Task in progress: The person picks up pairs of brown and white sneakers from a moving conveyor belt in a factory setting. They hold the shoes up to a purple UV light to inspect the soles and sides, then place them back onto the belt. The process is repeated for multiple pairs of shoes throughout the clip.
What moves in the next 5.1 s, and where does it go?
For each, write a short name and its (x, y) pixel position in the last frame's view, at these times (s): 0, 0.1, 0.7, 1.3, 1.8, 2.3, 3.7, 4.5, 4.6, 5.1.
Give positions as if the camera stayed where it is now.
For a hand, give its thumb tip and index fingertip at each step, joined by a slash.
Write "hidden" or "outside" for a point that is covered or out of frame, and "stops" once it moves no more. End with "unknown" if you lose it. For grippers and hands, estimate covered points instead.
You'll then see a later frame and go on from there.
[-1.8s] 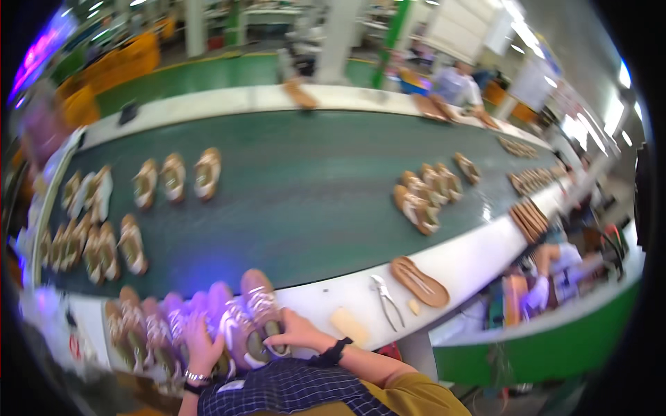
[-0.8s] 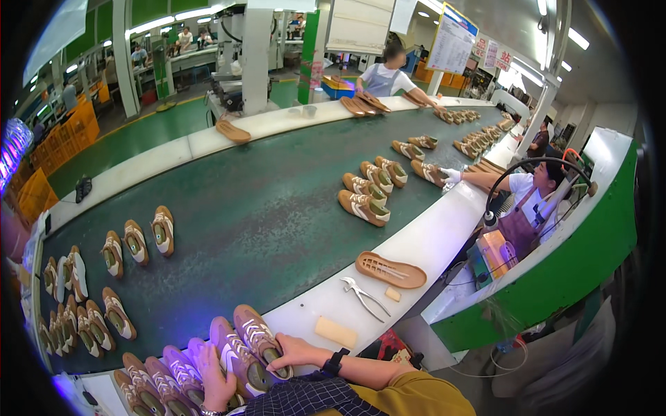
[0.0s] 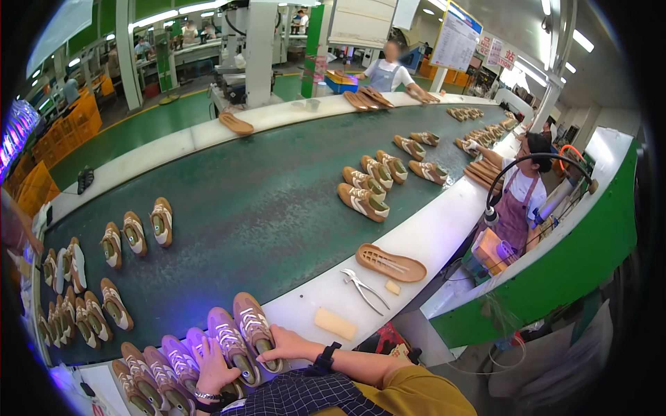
brown and white sneaker: (362, 203) (362, 203) (362, 203) (358, 204) (319, 230) (284, 287) (296, 280) (231, 340) (233, 338) (244, 324)
brown and white sneaker: (363, 184) (363, 184) (363, 184) (363, 184) (363, 184) (363, 184) (309, 215) (292, 232) (287, 244) (288, 251)
brown and white sneaker: (377, 173) (377, 173) (377, 173) (377, 173) (377, 173) (377, 173) (324, 203) (302, 217) stops
brown and white sneaker: (391, 166) (391, 166) (391, 166) (391, 166) (391, 166) (390, 162) (343, 207) (325, 218) stops
left hand: (239, 373)/(212, 342) (238, 372)/(213, 341) (230, 365)/(217, 340) (273, 309)/(266, 295) (305, 262)/(305, 260) (272, 302)/(272, 301) (284, 299)/(284, 291) (226, 358)/(233, 342) (228, 356)/(240, 338) (231, 336)/(240, 323)
right hand: (260, 358)/(271, 336) (256, 358)/(270, 337) (293, 306)/(296, 298) (366, 218)/(376, 208) (335, 254)/(325, 257) (394, 175)/(403, 172) (341, 228)/(347, 224) (299, 252)/(306, 238) (300, 263)/(306, 247) (297, 259)/(293, 252)

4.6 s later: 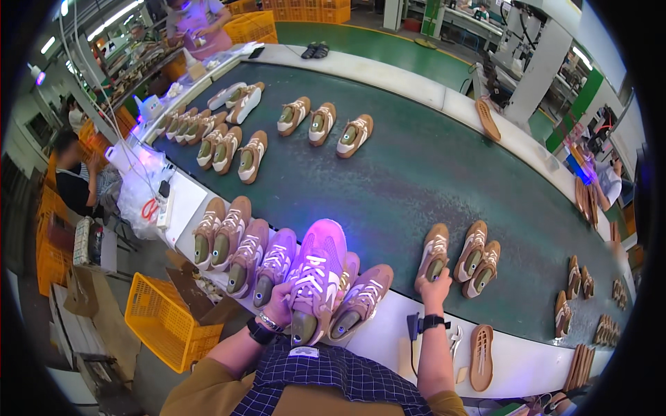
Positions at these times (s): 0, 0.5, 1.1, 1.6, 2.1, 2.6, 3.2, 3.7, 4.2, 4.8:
brown and white sneaker: (316, 281) (337, 281) (332, 287) (318, 289) (316, 286) (331, 263) (332, 262) (330, 263) (330, 260) (331, 275)
brown and white sneaker: (433, 256) (429, 262) (387, 300) (379, 301) (379, 298) (390, 268) (386, 272) (385, 272) (382, 282) (380, 292)
left hand: (295, 283)/(321, 281) (316, 274)/(334, 272) (314, 275)/(350, 293) (304, 278)/(342, 293) (300, 283)/(335, 286) (328, 275)/(339, 252) (324, 280)/(334, 250) (333, 282)/(338, 249) (321, 261)/(352, 251) (316, 273)/(349, 266)
right hand: (423, 277)/(440, 272) (426, 274)/(429, 264) (394, 342)/(396, 295) (392, 350)/(399, 297) (396, 344)/(398, 294) (376, 317)/(410, 286) (366, 315)/(403, 295) (367, 315)/(406, 293) (422, 298)/(397, 268) (402, 304)/(391, 278)

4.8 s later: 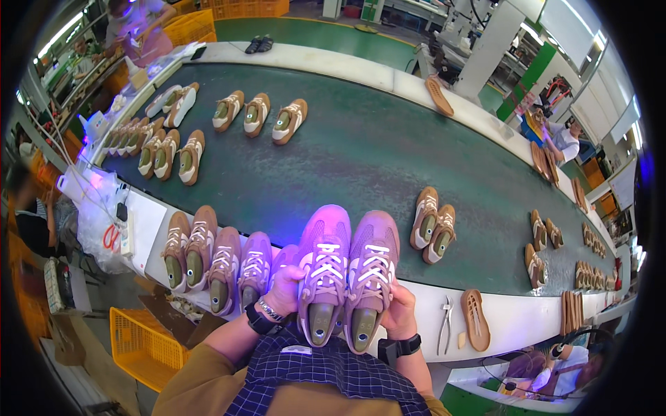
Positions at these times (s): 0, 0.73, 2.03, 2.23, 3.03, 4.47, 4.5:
brown and white sneaker: (324, 274) (298, 245) (292, 245) (301, 253) (284, 272) (282, 278) (282, 277)
brown and white sneaker: (370, 279) (407, 270) (404, 254) (400, 256) (427, 312) (448, 297) (448, 297)
brown and white sneaker: (425, 217) (425, 217) (425, 217) (425, 217) (425, 217) (411, 196) (407, 196)
left hand: (302, 273)/(331, 258) (283, 241)/(293, 230) (283, 243)/(288, 233) (283, 243)/(296, 235) (271, 253)/(296, 255) (265, 268)/(281, 267) (265, 268)/(282, 266)
right hand: (392, 285)/(374, 261) (411, 272)/(406, 258) (406, 274)/(402, 261) (418, 273)/(406, 258) (438, 314)/(418, 308) (386, 222)/(396, 212) (387, 219)/(399, 209)

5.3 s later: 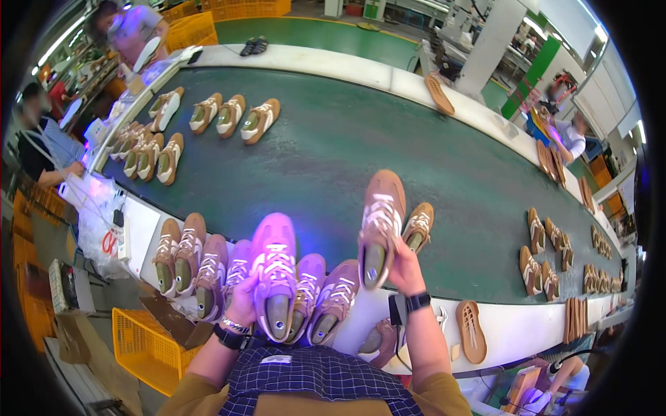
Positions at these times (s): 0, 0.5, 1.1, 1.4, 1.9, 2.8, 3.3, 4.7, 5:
brown and white sneaker: (275, 276) (290, 294) (288, 300) (290, 293) (275, 260) (280, 261) (276, 261) (276, 196) (276, 196)
brown and white sneaker: (381, 228) (355, 304) (347, 314) (341, 301) (386, 278) (375, 281) (379, 282) (352, 151) (342, 151)
brown and white sneaker: (417, 228) (417, 228) (417, 228) (417, 228) (417, 228) (417, 228) (417, 228) (417, 228) (393, 229)
left hand: (256, 270)/(275, 266) (270, 278)/(295, 277) (267, 290)/(299, 286) (285, 295)/(299, 271) (260, 257)/(271, 244) (265, 258)/(276, 250) (267, 259)/(275, 251) (277, 260)/(280, 251) (300, 286)/(302, 275)
right hand: (395, 240)/(382, 225) (375, 312)/(361, 299) (370, 322)/(353, 297) (344, 316)/(358, 274) (396, 279)/(391, 264) (386, 284)/(382, 273) (385, 286)/(381, 274) (372, 175)/(380, 172) (383, 237)/(403, 238)

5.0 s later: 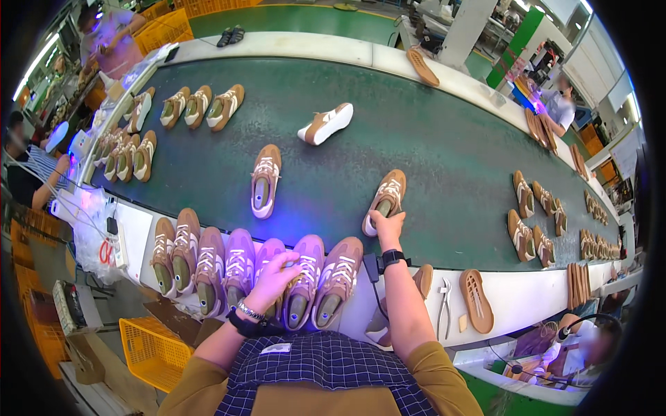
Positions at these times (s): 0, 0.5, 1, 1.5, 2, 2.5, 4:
brown and white sneaker: (386, 202) (399, 232) (438, 271) (402, 276) (429, 289) (429, 287) (431, 345)
brown and white sneaker: (337, 283) (337, 283) (355, 304) (351, 314) (363, 300) (358, 288) (369, 289)
left hand: (300, 269)/(300, 257) (349, 253)/(335, 238) (353, 305)/(354, 283) (365, 303)/(362, 287) (375, 288)/(373, 275) (365, 273)/(367, 262) (421, 357)/(413, 332)
right hand: (377, 211)/(397, 210) (411, 266)/(407, 245) (437, 319)/(430, 272) (407, 311)/(401, 273) (433, 314)/(406, 277) (417, 319)/(429, 275) (470, 322)/(474, 313)

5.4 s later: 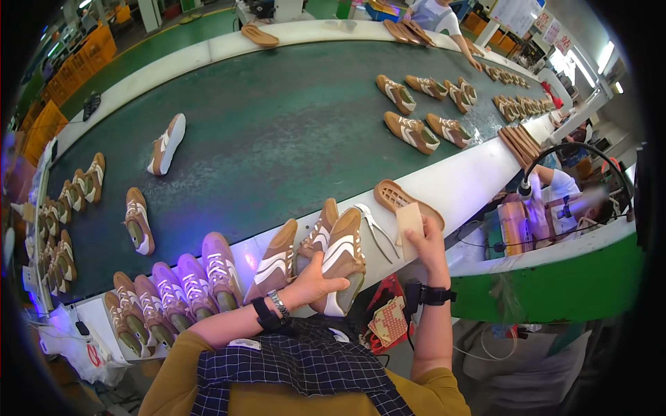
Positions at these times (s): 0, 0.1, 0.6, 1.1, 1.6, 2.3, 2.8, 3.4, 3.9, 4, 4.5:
brown and white sneaker: (341, 262) (350, 265) (359, 293) (359, 296) (356, 296) (359, 298) (365, 295) (360, 300) stops
beige rectangular rubber block: (410, 228) (405, 220) (381, 245) (368, 240) (364, 232) (368, 241) (376, 238) (367, 237) stops
left hand: (347, 282)/(335, 255) (354, 285)/(339, 260) (363, 309)/(343, 285) (361, 310)/(349, 287) (360, 307)/(360, 285) (362, 317)/(346, 290) (365, 314)/(349, 287) (362, 316)/(347, 291) (362, 306)/(358, 296) (361, 310)/(357, 298) (360, 313)/(347, 289)
right hand: (403, 233)/(409, 222) (406, 224)/(410, 205) (374, 246)/(378, 238) (357, 243)/(368, 240) (358, 234)/(361, 236) (364, 240)/(374, 248) (370, 237)/(377, 244) (361, 240)/(371, 248) (363, 237)/(368, 244) (361, 238)/(369, 246) (367, 236)/(370, 247)

